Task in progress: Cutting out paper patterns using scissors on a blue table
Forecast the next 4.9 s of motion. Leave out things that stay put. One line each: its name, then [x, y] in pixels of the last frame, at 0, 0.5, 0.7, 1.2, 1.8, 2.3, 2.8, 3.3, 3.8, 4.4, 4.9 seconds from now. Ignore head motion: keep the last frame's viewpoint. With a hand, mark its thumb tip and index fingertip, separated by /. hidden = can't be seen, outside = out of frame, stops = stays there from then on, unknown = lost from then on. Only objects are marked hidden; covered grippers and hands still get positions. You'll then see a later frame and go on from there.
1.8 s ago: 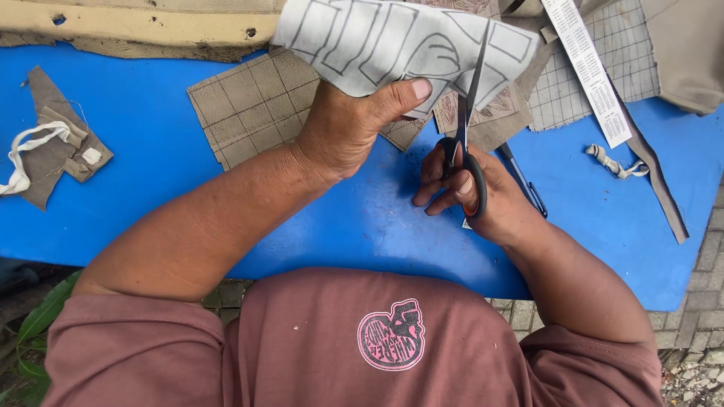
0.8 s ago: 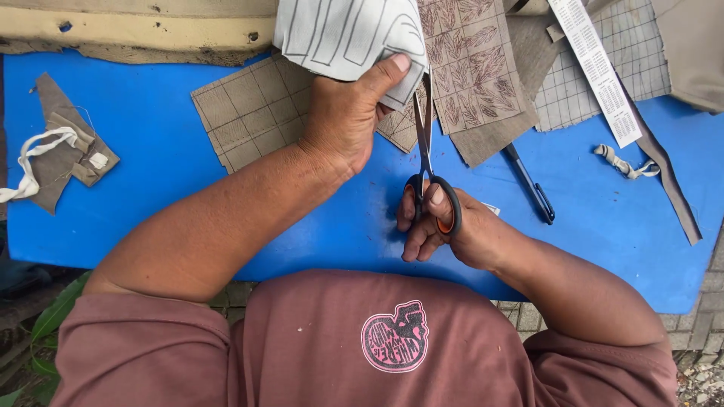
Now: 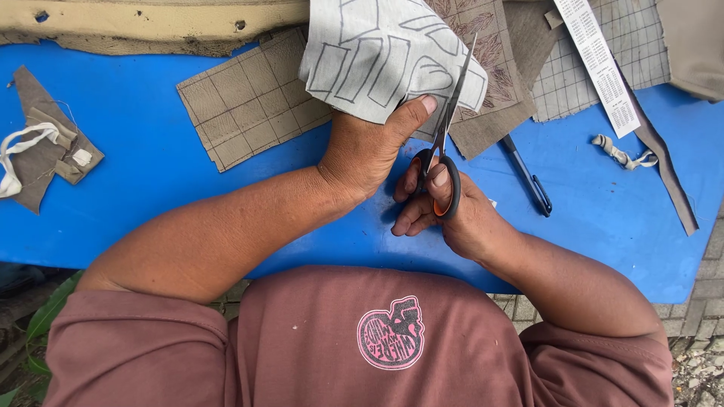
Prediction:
black and orange scissors: [439, 141] [439, 147] [439, 144] [434, 142] [437, 138] [433, 136] [435, 135] [436, 134] [437, 136] [434, 139] [436, 169]
white sheet with drawn shapes: [390, 57] [396, 60] [396, 57] [399, 32] [400, 46] [391, 46] [396, 50] stops
left hand: [421, 92]/[416, 60] [421, 91]/[410, 61] [420, 87]/[408, 59] [406, 55]/[399, 16] [413, 79]/[415, 41] [408, 80]/[413, 48] [415, 93]/[423, 49] [419, 106]/[424, 49] [418, 112]/[421, 57] [409, 126]/[422, 80] [419, 163]/[434, 164]
right hand: [436, 169]/[406, 191] [431, 169]/[407, 193] [430, 167]/[409, 194] [426, 188]/[423, 198] [427, 182]/[437, 197] [424, 181]/[432, 199] [429, 182]/[434, 192] [428, 177]/[433, 192] [438, 176]/[435, 209] [436, 184]/[434, 212] [459, 233]/[443, 219]

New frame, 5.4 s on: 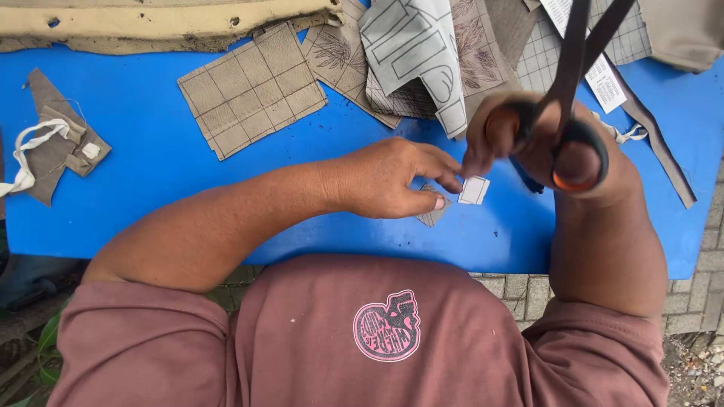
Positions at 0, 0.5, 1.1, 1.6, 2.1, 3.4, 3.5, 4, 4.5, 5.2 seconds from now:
black and orange scissors: [563, 96] [456, 80] [528, 55] [524, 47] [544, 52] [486, 85] [482, 84] [482, 111] [515, 119] [560, 76]
white sheet with drawn shapes: [413, 51] [419, 56] [425, 32] [384, 21] [423, 75] [374, 42] [376, 62] [375, 134] [375, 82] [397, 141]
square cutout with lined brown back: [431, 206] [438, 221] stops
left hand: [437, 203]/[461, 192] [439, 170]/[452, 171] [433, 108]/[421, 75] [382, 70]/[392, 68] [391, 69]/[418, 43] [313, 36]/[320, 18] [329, 54]/[338, 44] [371, 140]/[386, 96] [316, 47]/[345, 18] [333, 75]/[463, 76]
right hand: [563, 163]/[504, 151] [450, 99]/[481, 80] [447, 108]/[476, 75] [455, 110]/[463, 81] [461, 100]/[478, 37] [465, 128]/[466, 114] [460, 127]/[463, 115] [458, 175]/[463, 125] [461, 185]/[468, 130] [478, 130]/[506, 92]

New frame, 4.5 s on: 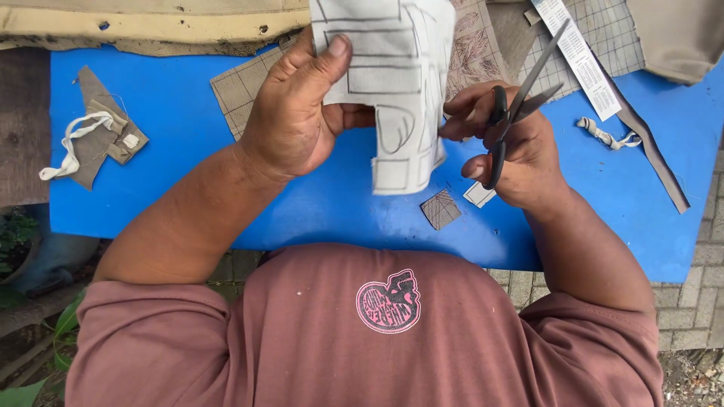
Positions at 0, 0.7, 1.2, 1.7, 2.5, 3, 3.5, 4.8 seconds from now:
black and orange scissors: [511, 115] [553, 79] [519, 92] [475, 102] [490, 89] [433, 128] [421, 140] [426, 169]
white sheet with drawn shapes: [390, 79] [408, 129] [396, 125] [385, 147] [414, 55] [394, 40] [314, 6] [298, 2]
large brown leaf-patterned piece: [475, 51] [475, 51] [475, 51] [475, 51] [475, 51] [475, 51] [475, 51] [518, 25]
left hand: [341, 48]/[366, 24] [357, 69]/[467, 78] [375, 99]/[387, 71] [369, 96]/[397, 71] [430, 90]/[428, 91] [376, 67]/[369, 48] [312, 5]/outside [526, 75]/[547, 49]
right hand: [463, 173]/[470, 126] [479, 127]/[505, 94] [454, 135]/[483, 100] [434, 152]/[446, 147] [439, 130]/[447, 125] [422, 170]/[414, 176] [412, 188]/[452, 170] [424, 220]/[422, 196]

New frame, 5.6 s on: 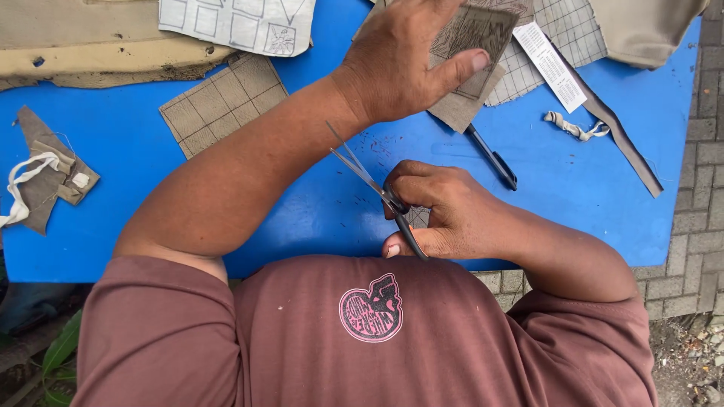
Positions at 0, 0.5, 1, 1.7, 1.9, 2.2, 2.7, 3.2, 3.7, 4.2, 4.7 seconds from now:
black and orange scissors: [382, 194] [375, 195] [382, 170] [395, 140] [396, 138] [397, 138] [395, 136] [394, 133] [396, 127] [415, 146] [407, 151]
white sheet with drawn shapes: [235, 23] [236, 22] [321, 25] [340, 41] [343, 47] [345, 50] [349, 53] [349, 57] [362, 55] [332, 46] [346, 75]
small brown leaf-patterned piece: [469, 51] [423, 43] stops
left hand: [475, 57]/outside [300, 34]/[317, 47] [330, 59]/[342, 68] [348, 76]/[354, 80] [354, 86]/[365, 91] [355, 87]/[366, 93] [360, 96]/[371, 105] [364, 101]/[372, 111] [364, 95]/[364, 95] [321, 47]/[324, 8] [350, 94]/[354, 38]
right hand: [387, 254]/[387, 221] [381, 251]/[381, 221] [391, 202]/[386, 214] [398, 169]/[399, 183] [397, 170]/[403, 183] [398, 168]/[405, 183] [394, 165]/[400, 184] [398, 163]/[407, 180] [394, 157]/[404, 175] [421, 185]/[420, 189] [424, 195]/[419, 200]

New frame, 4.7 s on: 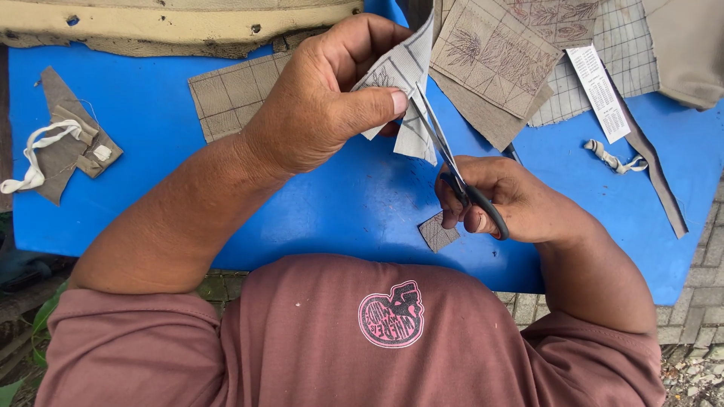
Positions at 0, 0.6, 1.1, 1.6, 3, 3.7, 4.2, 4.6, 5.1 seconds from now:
black and orange scissors: [452, 170] [455, 171] [455, 170] [459, 157] [489, 104] [487, 104] [490, 104] [489, 104] [485, 101]
white sheet with drawn shapes: [405, 85] [438, 94] [444, 93] [463, 77] [457, 71] stops
square cutout with lined brown back: [438, 232] [438, 232] [438, 232] [438, 232] [341, 122] hidden hidden hidden [310, 123]
square cutout with leaf drawing: hidden hidden hidden [402, 121] [334, 97] hidden hidden hidden [298, 101]
brown grid-marked rectangle: [235, 96] [235, 96] [235, 96] [235, 96] [235, 96] [280, 150] [370, 80] [368, 77] [366, 75]
left hand: [406, 104]/[419, 45] [418, 156]/[448, 94] [421, 161]/[452, 115] [415, 134]/[436, 97] [342, 112]/[357, 71] [280, 96]/[298, 85] [323, 73]/[335, 67] unknown
right hand: [470, 221]/[453, 219] [482, 227]/[463, 217] [472, 217]/[478, 214] [467, 199]/[463, 200] [497, 142]/[439, 118] [491, 147]/[439, 120] [498, 148]/[442, 123] [498, 144]/[446, 133] [494, 139]/[459, 144]

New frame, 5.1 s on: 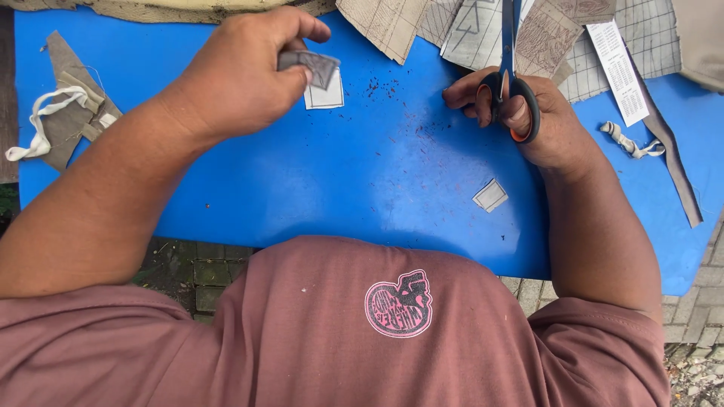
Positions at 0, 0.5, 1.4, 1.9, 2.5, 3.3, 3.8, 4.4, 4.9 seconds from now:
black and orange scissors: [507, 68] [507, 72] [506, 70] [505, 75] [507, 75] [512, 70] [581, 44] [645, 32] [681, 34]
white sheet with drawn shapes: [475, 34] [475, 34] [475, 34] [475, 34] [475, 34] [475, 34] [511, 33] [551, 31] [480, 57]
square cutout with leaf drawing: [311, 68] [310, 66] [308, 53] stops
small white rectangular cutout: [490, 196] [490, 196] [490, 196] [490, 196] [504, 199] [358, 101] [345, 91] [327, 77] hidden
left hand: [301, 72]/[325, 40] [284, 52]/[313, 45] [296, 35]/[309, 21] [318, 84]/[328, 16] [501, 197]/[485, 202] [364, 124]/[377, 93] unknown
right hand: [516, 105]/[475, 118] [518, 107]/[458, 98] [514, 113]/[464, 113] [515, 118]/[473, 123] [516, 112]/[484, 124] [521, 115]/[490, 126] [601, 81]/[532, 100] [679, 68]/[571, 94] [625, 62]/[596, 78]

